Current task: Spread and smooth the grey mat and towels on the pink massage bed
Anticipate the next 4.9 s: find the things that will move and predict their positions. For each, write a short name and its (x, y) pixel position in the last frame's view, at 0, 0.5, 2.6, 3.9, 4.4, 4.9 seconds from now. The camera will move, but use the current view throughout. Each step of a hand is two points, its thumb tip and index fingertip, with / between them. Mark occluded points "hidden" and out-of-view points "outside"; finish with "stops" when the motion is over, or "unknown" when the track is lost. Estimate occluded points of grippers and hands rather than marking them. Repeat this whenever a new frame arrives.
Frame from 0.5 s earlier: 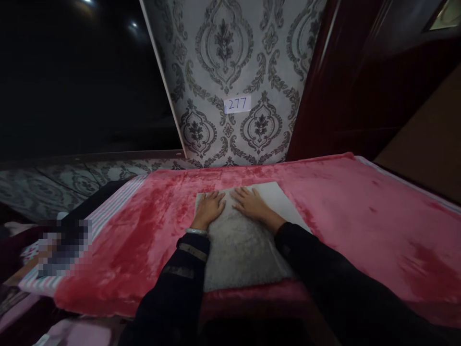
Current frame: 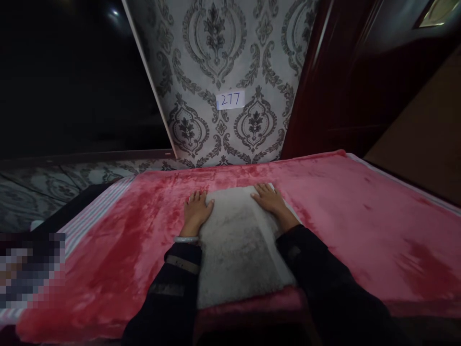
folded grey towel: (241, 240) (239, 235) (268, 231) (279, 248) (277, 237) (237, 206)
left hand: (212, 201)/(204, 193) (220, 209)/(217, 197) (220, 259)/(203, 231) (208, 228)/(210, 230) (207, 203)/(209, 192) (187, 222)/(182, 206)
right hand: (252, 194)/(254, 186) (254, 205)/(254, 192) (321, 204)/(318, 192) (314, 282)/(311, 266) (337, 248)/(332, 234) (283, 202)/(276, 201)

